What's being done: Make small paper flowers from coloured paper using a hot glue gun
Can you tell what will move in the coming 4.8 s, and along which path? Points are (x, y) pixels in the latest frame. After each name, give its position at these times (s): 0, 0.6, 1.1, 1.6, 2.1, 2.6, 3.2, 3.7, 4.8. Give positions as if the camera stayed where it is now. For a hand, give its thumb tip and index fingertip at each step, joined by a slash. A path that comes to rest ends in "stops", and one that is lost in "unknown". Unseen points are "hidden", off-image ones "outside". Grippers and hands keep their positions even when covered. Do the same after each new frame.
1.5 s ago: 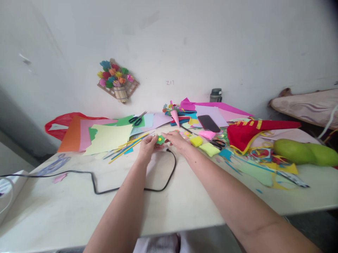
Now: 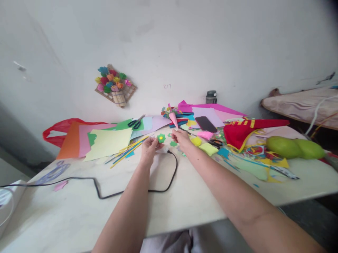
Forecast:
left hand: (159, 138)/(157, 141) (159, 138)/(157, 141) (162, 140)/(160, 142) (163, 139)/(161, 143) (161, 138)/(159, 142) (163, 139)/(161, 144) (163, 140)/(160, 144) (164, 141)/(161, 145) (165, 143)/(163, 146)
right hand: (171, 129)/(173, 134) (165, 132)/(165, 137) (161, 139)/(163, 139) (162, 138)/(164, 141) (164, 132)/(164, 138) (163, 138)/(164, 139) (163, 136)/(164, 140) (162, 140)/(167, 141) (162, 138)/(167, 142)

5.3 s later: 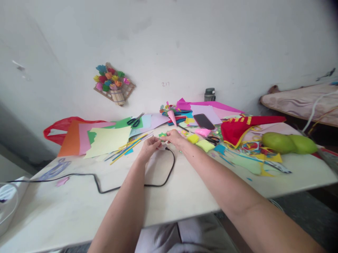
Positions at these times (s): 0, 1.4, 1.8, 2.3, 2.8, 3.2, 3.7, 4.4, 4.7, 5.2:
left hand: (163, 141)/(161, 143) (163, 141)/(161, 144) (162, 141)/(159, 145) (162, 141)/(160, 144) (163, 141)/(161, 144) (160, 138)/(160, 143) (159, 136)/(158, 142) stops

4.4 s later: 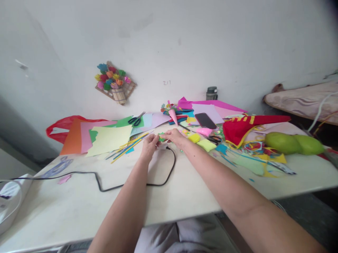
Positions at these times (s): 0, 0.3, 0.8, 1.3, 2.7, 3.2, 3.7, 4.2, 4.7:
right hand: (160, 135)/(162, 138) (161, 136)/(164, 138) (160, 136)/(164, 139) (162, 133)/(163, 137) (162, 131)/(164, 136) (164, 132)/(166, 135) (165, 130)/(167, 134) (166, 130)/(167, 135) (165, 135)/(165, 138)

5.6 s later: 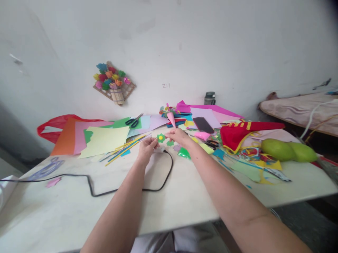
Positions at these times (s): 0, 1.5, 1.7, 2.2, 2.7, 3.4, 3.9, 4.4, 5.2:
bright yellow clay packet: (194, 140) (194, 140) (194, 140) (194, 140) (194, 140) (194, 140) (194, 140) (191, 139) (180, 127)
right hand: (165, 135)/(166, 138) (168, 129)/(170, 132) (166, 127)/(169, 133) (171, 132)/(175, 135) (172, 130)/(175, 136) (176, 124)/(185, 136) (187, 126)/(191, 132) (186, 147)/(191, 135) (180, 130)/(179, 124)

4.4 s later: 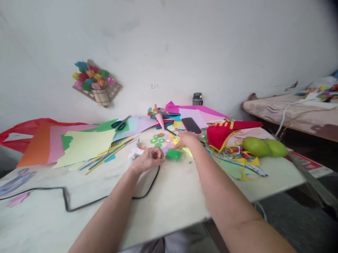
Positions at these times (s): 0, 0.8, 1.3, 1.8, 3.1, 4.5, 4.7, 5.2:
bright yellow clay packet: (177, 141) (166, 130) (154, 138) (146, 139) (147, 141) (148, 142) stops
left hand: (165, 161)/(158, 159) (157, 146)/(157, 149) (152, 142)/(150, 143) unknown
right hand: (174, 149)/(179, 136) (167, 132)/(166, 126) (156, 141)/(155, 133) (148, 143)/(146, 140) (153, 139)/(153, 142) (151, 142)/(153, 146) (152, 144)/(154, 146) (152, 140)/(156, 144)

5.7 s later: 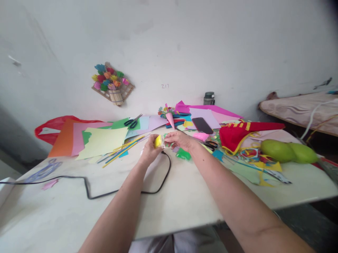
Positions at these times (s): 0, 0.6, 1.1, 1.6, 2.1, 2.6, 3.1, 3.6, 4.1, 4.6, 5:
right hand: (165, 140)/(165, 140) (164, 141)/(164, 143) (164, 143)/(163, 144) (164, 143)/(163, 143) (164, 143)/(164, 144) (165, 144)/(166, 144) (162, 141)/(161, 140) (160, 142)/(159, 140) (163, 142)/(162, 140) (161, 142)/(162, 145) (162, 144)/(162, 147)

